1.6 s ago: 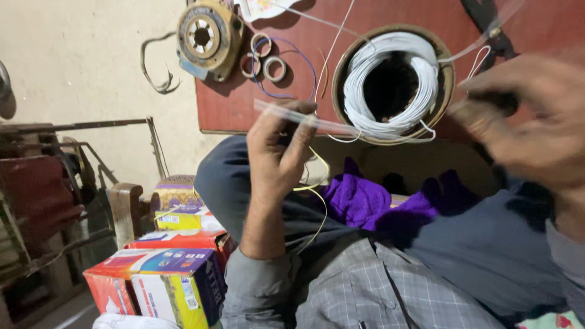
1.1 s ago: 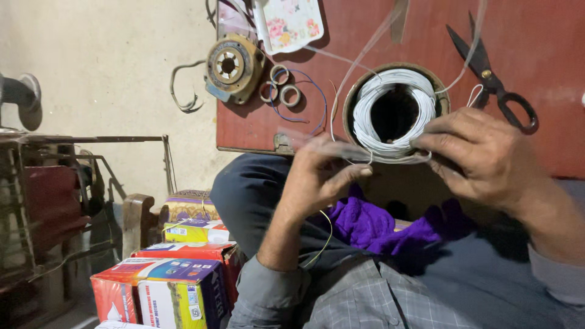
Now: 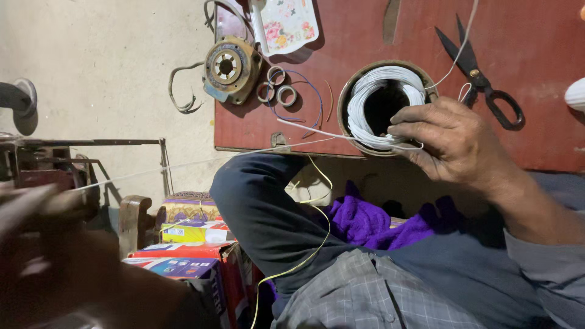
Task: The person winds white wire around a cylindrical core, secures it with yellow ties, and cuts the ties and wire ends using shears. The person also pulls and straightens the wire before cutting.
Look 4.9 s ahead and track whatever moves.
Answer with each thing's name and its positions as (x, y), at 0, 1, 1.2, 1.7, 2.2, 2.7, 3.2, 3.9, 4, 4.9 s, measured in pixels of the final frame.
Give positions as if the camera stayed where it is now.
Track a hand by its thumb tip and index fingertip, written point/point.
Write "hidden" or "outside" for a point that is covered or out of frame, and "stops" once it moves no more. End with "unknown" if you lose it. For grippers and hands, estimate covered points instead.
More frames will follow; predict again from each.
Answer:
white wire leads of the coil: (183, 164) (335, 61) (344, 60) (305, 35) (280, 72) (371, 74) (312, 134) (464, 107) (505, 87) (432, 53)
left hand: (87, 195)/(52, 202) (381, 78)/(375, 70) (373, 68)/(362, 70) (73, 31)/(115, 5) (263, 78)/(261, 68) (367, 78)/(368, 69) (271, 123)/(258, 77) (358, 150)/(338, 83) (375, 155)/(344, 67) (451, 74)/(455, 52)
right hand: (406, 153)/(396, 133) (423, 115)/(439, 90) (419, 111)/(436, 90) (425, 111)/(435, 90) (429, 107)/(448, 93) (429, 85)/(435, 85) (491, 116)/(494, 84) (482, 109)/(491, 90) (524, 82)/(546, 59) (453, 108)/(468, 86)

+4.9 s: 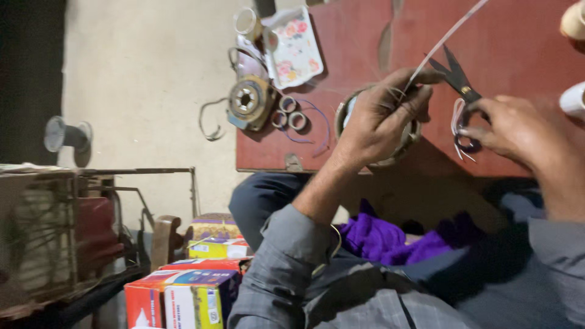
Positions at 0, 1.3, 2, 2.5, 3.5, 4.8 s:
large black shears: (467, 91) (469, 92) (478, 92) (484, 93) (335, 151) (317, 152)
white wire leads of the coil: (413, 78) (322, 82) (360, 113) (333, 78) (306, 74) (309, 82)
bunch of white wire offcuts: hidden hidden hidden hidden (281, 59) (264, 70)
left hand: (431, 94)/(434, 75) (341, 33)/outside (384, 121)/(379, 111) (328, 73)/(332, 70) (310, 80)/(297, 39) (308, 84)/(293, 55)
right hand: (453, 125)/(466, 105) (428, 135)/(485, 80) (464, 123)/(494, 86) (446, 108)/(467, 115) (369, 191)/(338, 173) (329, 210)/(312, 174)

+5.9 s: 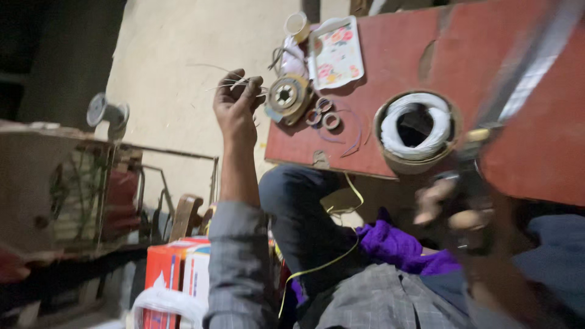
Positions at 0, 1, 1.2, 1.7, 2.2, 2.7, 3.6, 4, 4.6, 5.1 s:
large black shears: (477, 139) (561, 62) (554, 63) (529, 127) (518, 150) (490, 145) (489, 139) (490, 136) (491, 141) (488, 144)
white wire leads of the coil: (407, 108) (407, 108) (407, 108) (407, 108) (459, 103) (480, 89) (469, 78) (471, 77) (474, 79) (461, 87)
bunch of white wire offcuts: (238, 82) (348, 90) (396, 77) stops
left hand: (253, 69)/(240, 57) (362, 98)/(361, 89) (374, 84)/(365, 70) (391, 156)/(396, 145) (435, 139)/(438, 123) (437, 126)/(439, 121) (452, 118)/(444, 103) (452, 115)/(426, 127) (441, 111)/(440, 113) (447, 124)/(422, 124)
right hand: (464, 219)/(446, 199) (530, 90)/(530, 107) (522, 94)/(526, 114) (510, 195)/(544, 139) (521, 209)/(551, 156) (531, 186)/(535, 152) (519, 178)/(531, 154) (517, 180)/(529, 153) (519, 191)/(533, 154) (519, 195)/(534, 157)

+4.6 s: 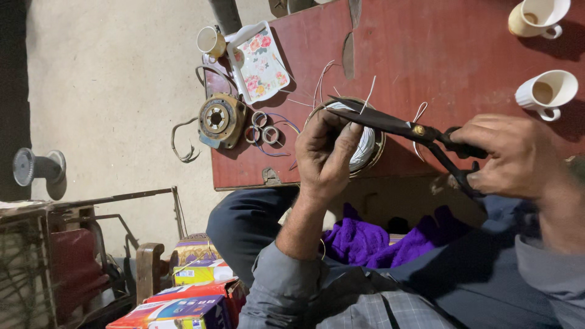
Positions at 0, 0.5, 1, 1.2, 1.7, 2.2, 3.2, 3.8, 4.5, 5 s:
large black shears: (417, 131) (415, 135) (415, 138) (413, 137) (447, 107) (412, 131) (401, 135) (401, 134) (403, 135) (423, 117)
white wire leads of the coil: (364, 108) (357, 113) (357, 117) (358, 116) (361, 111) (352, 106) (344, 115) (342, 118) (337, 120) (331, 119)
left hand: (356, 125)/(356, 127) (367, 133)/(344, 138) (359, 138)/(346, 141) (360, 138)/(346, 145) (366, 129)/(350, 138) (344, 128)/(345, 116) (358, 141)/(339, 133) (353, 138)/(335, 146) (354, 136)/(328, 144) (356, 140)/(330, 131)
right hand: (451, 175)/(455, 137) (450, 180)/(455, 141) (444, 187)/(456, 145) (454, 180)/(456, 143) (445, 174)/(465, 142) (439, 177)/(446, 132) (438, 165)/(439, 135) (418, 183)/(431, 143) (431, 181)/(440, 143) (426, 182)/(444, 139)

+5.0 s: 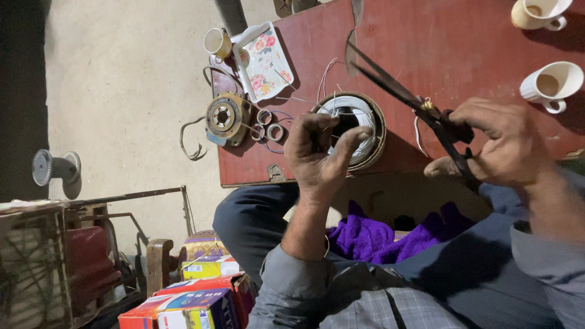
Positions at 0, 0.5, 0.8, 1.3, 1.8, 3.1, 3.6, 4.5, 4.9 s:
large black shears: (426, 110) (411, 127) (409, 127) (407, 133) (403, 107) (396, 135) (395, 129) (427, 84) (429, 80)
white wire leads of the coil: (335, 114) (338, 109) (336, 109) (334, 113) (335, 116) (333, 116) (332, 113) (313, 110) (310, 109)
left hand: (358, 133)/(333, 124) (364, 137)/(341, 123) (365, 139)/(345, 117) (357, 131)/(338, 139) (360, 116)/(339, 128) (344, 132)/(325, 137) (340, 123)/(324, 137) (308, 120)/(313, 113) (244, 141)/(248, 137)
right hand: (430, 174)/(447, 132) (449, 168)/(447, 127) (440, 166)/(453, 133) (449, 170)/(447, 140) (419, 164)/(426, 133) (434, 178)/(432, 147) (430, 168)/(427, 141) (418, 145)/(458, 127) (421, 143)/(459, 124)

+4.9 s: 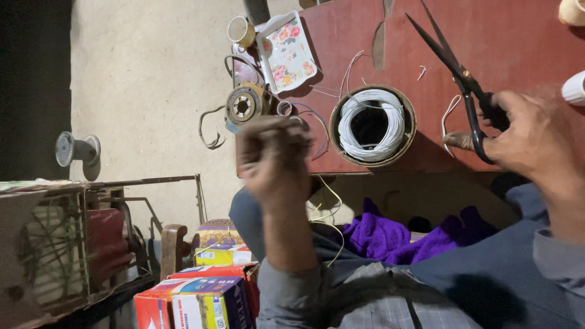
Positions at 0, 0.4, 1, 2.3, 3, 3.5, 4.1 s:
large black shears: (463, 77) (460, 82) (459, 92) (428, 121) (425, 121) (428, 123) (432, 122)
white wire leads of the coil: (343, 99) (343, 99) (371, 92) (391, 79) (381, 83) (382, 85) (386, 82)
left hand: (271, 131)/(275, 127) (250, 146)/(267, 127) (367, 111)/(366, 95) (371, 96)/(373, 96) (383, 104)/(362, 114) (382, 105)/(368, 112) (382, 104)/(371, 111)
right hand: (449, 143)/(493, 125) (447, 146)/(489, 132) (446, 159)/(476, 125) (443, 180)/(461, 137) (439, 177)/(465, 146) (437, 180)/(468, 151) (443, 175)/(471, 146)

